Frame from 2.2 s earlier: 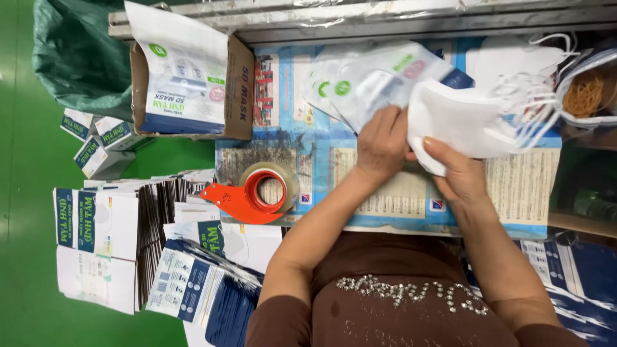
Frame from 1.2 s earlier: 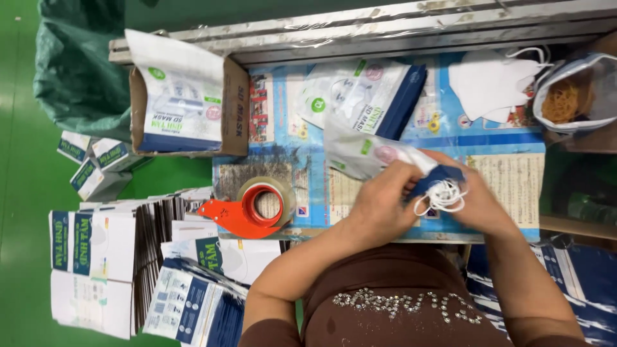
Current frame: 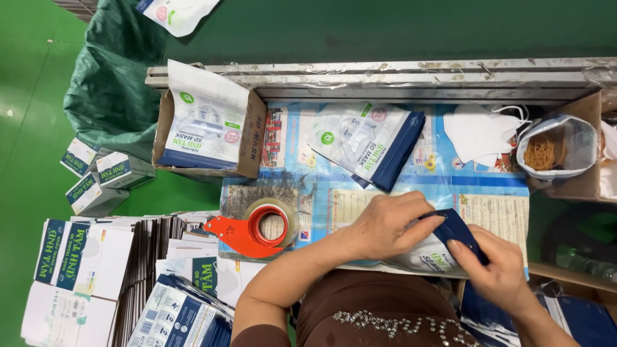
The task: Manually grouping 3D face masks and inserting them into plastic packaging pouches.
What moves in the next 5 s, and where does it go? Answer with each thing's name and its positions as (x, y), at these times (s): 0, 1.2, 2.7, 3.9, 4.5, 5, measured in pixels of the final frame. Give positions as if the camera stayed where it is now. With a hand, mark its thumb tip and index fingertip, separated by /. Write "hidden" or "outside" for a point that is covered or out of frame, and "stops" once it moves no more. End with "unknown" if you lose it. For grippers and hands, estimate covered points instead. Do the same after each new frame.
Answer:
white and blue mask pouch: (436, 247) (231, 29) (212, 14) hidden hidden hidden
stack of white face masks: hidden hidden hidden outside outside (380, 205)
left hand: (439, 225)/(436, 217) (276, 105)/(279, 106) (433, 219)/(431, 216) (431, 219)/(430, 217) (434, 221)/(433, 218) (373, 221)/(376, 205)
right hand: (448, 246)/(448, 238) (476, 103)/(473, 107) (450, 37)/(458, 18) (421, 41)/outside outside (407, 228)/(410, 195)

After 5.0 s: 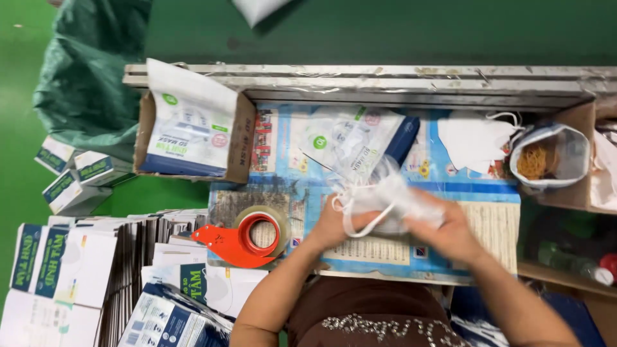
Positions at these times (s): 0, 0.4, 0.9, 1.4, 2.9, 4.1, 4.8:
stack of white face masks: (388, 202) (385, 227) (395, 255) (402, 258) (443, 205) (454, 214) (435, 206)
white and blue mask pouch: (361, 140) (361, 140) (361, 140) (361, 140) (361, 140) (367, 141) (372, 153)
left hand: (379, 218)/(380, 202) (377, 240)/(377, 204) (385, 256)/(389, 234) (386, 255)/(394, 231) (415, 193)/(414, 171) (390, 157)/(391, 149) (393, 197)/(390, 194)
right hand: (411, 225)/(414, 193) (383, 247)/(390, 207) (405, 250)/(407, 224) (406, 253)/(405, 234) (421, 222)/(422, 214) (443, 211)/(455, 189) (407, 210)/(409, 189)

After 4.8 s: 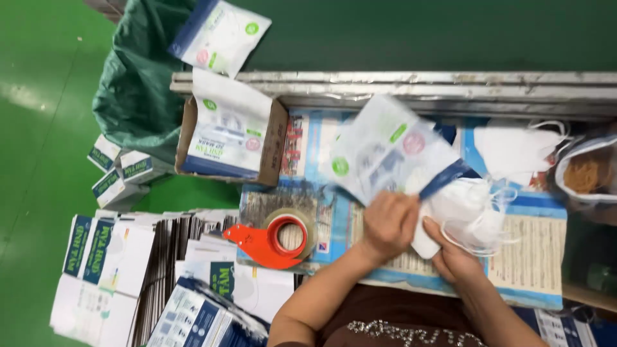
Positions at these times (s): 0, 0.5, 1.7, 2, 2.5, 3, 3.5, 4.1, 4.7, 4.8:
stack of white face masks: (461, 212) (449, 246) hidden hidden hidden hidden hidden hidden hidden hidden
white and blue mask pouch: (395, 156) (401, 211) (486, 271) (474, 263) (449, 253) (445, 252) (330, 70) (234, 43) stops
left hand: (416, 201)/(413, 198) (444, 254)/(435, 231) (489, 269)/(468, 259) (479, 259)/(467, 255) (474, 238)/(468, 231) (470, 245)/(464, 234) (299, 101)/(303, 96) (446, 233)/(443, 230) (438, 230)/(435, 229) (439, 227)/(436, 226)
right hand: (432, 215)/(434, 195) (430, 244)/(432, 230) (457, 260)/(452, 205) (492, 266)/(490, 224) (463, 242)/(465, 232) (467, 250)/(465, 246) (530, 225)/(518, 229) (420, 125)/(451, 72) outside outside

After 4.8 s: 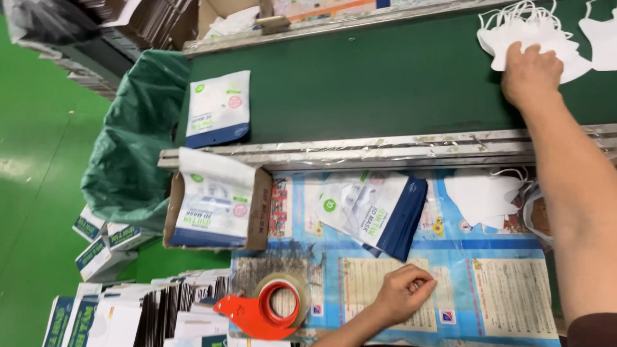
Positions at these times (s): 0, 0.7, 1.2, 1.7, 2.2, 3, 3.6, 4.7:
stack of white face masks: (532, 43) (400, 275) (400, 294) (414, 299) (429, 331) (474, 235) (467, 235) (456, 269)
white and blue mask pouch: (372, 210) (372, 210) (372, 210) (372, 210) (372, 210) (374, 205) (371, 198) (406, 210)
left hand: (433, 279)/(429, 277) (397, 292)/(392, 271) (401, 310)/(401, 282) (403, 330)/(393, 301) (418, 330)/(420, 314) (399, 219)/(397, 213) (394, 214)/(393, 213) (412, 254)/(408, 251)
right hand: (510, 67)/(520, 39) (437, 318)/(432, 262) (405, 306)/(405, 269) (419, 322)/(424, 283) (426, 315)/(421, 279) (446, 246)/(444, 233) (439, 249)/(447, 237) (421, 277)/(420, 253)

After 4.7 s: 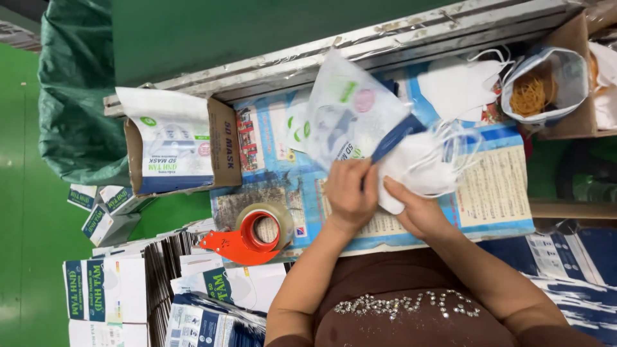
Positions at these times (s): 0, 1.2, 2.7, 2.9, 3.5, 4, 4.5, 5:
white and blue mask pouch: (359, 114) (394, 189) (394, 198) (400, 213) (245, 35) outside outside hidden
left hand: (370, 160)/(364, 158) (405, 187)/(390, 146) (400, 176)/(399, 168) (416, 195)/(413, 184) (218, 89)/(224, 87) (347, 321)/(364, 282) (396, 298)/(400, 278) (430, 199)/(425, 194)
right hand: (391, 181)/(390, 158) (428, 189)/(417, 191) (441, 199)/(442, 194) (428, 202)/(423, 189) (490, 117)/(483, 124) outside outside outside

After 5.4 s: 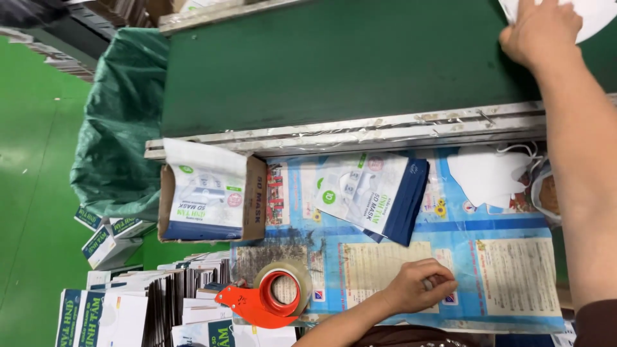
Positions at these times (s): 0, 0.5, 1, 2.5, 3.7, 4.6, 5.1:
stack of white face masks: (564, 13) (402, 209) (415, 283) (452, 276) (442, 232) hidden hidden
white and blue mask pouch: (372, 195) (372, 195) (372, 195) (372, 195) (386, 197) (428, 265) (464, 325)
left hand: (453, 282)/(450, 278) (387, 252)/(361, 210) (397, 290)/(386, 240) (404, 271)/(406, 259) (393, 227)/(391, 220) (450, 315)/(447, 297) (462, 339)/(460, 312)
right hand: (504, 30)/(527, 6) (450, 221)/(441, 192) (427, 299)/(422, 268) (435, 279)/(426, 251) (417, 240)/(417, 213) (451, 287)/(445, 263) (461, 308)/(474, 293)

